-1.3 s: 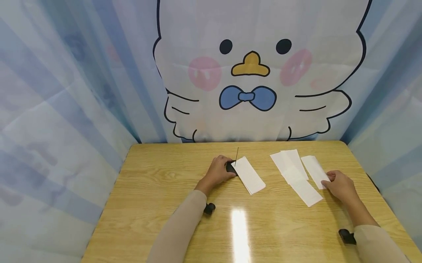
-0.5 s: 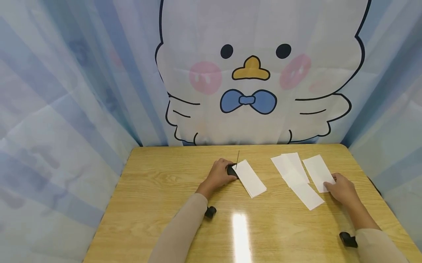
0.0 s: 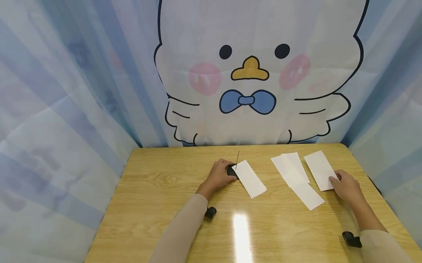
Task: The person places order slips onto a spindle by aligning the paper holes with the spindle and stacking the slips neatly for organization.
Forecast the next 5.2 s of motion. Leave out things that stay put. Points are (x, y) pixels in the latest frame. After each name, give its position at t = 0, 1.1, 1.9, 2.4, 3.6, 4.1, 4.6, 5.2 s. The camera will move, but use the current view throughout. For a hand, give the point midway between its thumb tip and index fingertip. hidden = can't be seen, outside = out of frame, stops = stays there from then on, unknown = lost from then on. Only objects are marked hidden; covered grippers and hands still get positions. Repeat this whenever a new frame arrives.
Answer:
white paper order slip: (321, 170) (315, 160) (293, 150) (278, 147) (259, 151) (256, 155) (255, 159) (254, 159)
left hand: (236, 169) (234, 158) (238, 142) (244, 134) (245, 137) (243, 142) (241, 145) (240, 146)
right hand: (332, 174) (325, 165) (303, 154) (288, 150) (268, 155) (265, 160) (262, 163) (262, 164)

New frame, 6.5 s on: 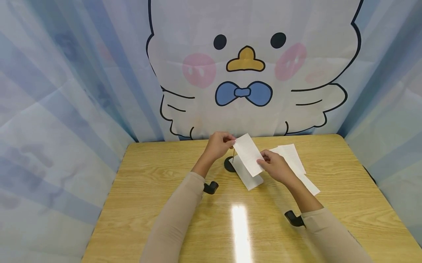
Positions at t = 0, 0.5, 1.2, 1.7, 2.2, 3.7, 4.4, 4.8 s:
white paper order slip: (250, 155) (250, 155) (250, 160) (248, 165) (247, 167) (247, 172) stops
left hand: (236, 141) (237, 142) (237, 146) (236, 150) (235, 155) (232, 155) (232, 160) (232, 161)
right hand: (257, 159) (257, 160) (258, 163) (257, 168) (257, 170) (270, 169) (296, 168) (305, 176)

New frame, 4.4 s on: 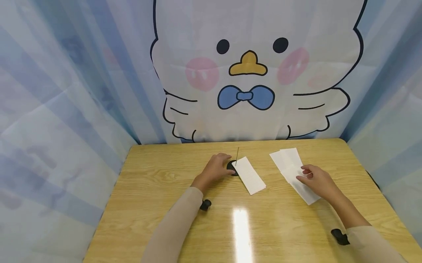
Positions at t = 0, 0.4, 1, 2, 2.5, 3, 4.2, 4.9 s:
white paper order slip: (304, 190) (305, 190) (305, 189) (305, 188) (306, 187) (306, 180) (301, 161) (288, 151)
left hand: (234, 163) (234, 164) (235, 166) (235, 167) (235, 167) (235, 167) (233, 157) (241, 145)
right hand: (298, 172) (307, 180) (307, 183) (308, 183) (310, 178) (314, 173) (308, 156) (295, 146)

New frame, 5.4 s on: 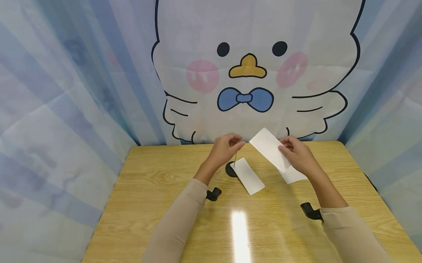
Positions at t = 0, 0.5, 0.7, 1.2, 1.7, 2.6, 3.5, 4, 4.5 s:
white paper order slip: (273, 150) (263, 149) (260, 149) (255, 151) (253, 155) (253, 155) stops
right hand: (279, 144) (269, 143) (266, 144) (262, 149) (259, 154) (259, 155) (258, 157) stops

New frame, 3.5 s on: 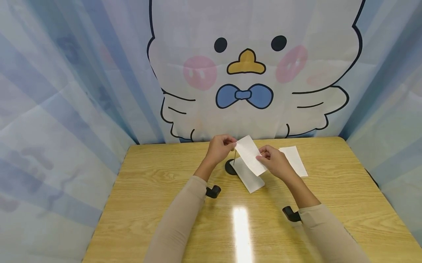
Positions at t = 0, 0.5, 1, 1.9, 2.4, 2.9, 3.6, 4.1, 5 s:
white paper order slip: (252, 155) (252, 155) (252, 156) (249, 164) (248, 169) (249, 171) (249, 174) stops
left hand: (237, 143) (237, 143) (238, 144) (237, 150) (236, 155) (236, 158) (236, 161) stops
right hand: (258, 155) (258, 155) (257, 156) (256, 164) (256, 168) (256, 169) (255, 171) (256, 171) (280, 165)

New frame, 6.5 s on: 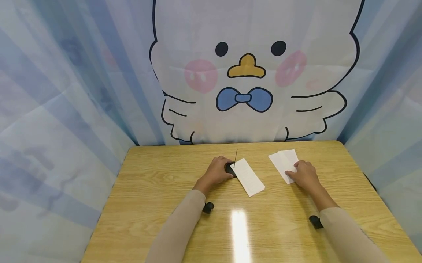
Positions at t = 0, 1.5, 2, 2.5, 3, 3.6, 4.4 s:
white paper order slip: (283, 167) (284, 166) (284, 167) (286, 166) (290, 163) (284, 156) (271, 148)
left hand: (234, 168) (234, 168) (234, 168) (234, 168) (234, 168) (234, 163) (238, 140)
right hand: (290, 170) (290, 169) (291, 167) (293, 164) (296, 160) (292, 153) (278, 145)

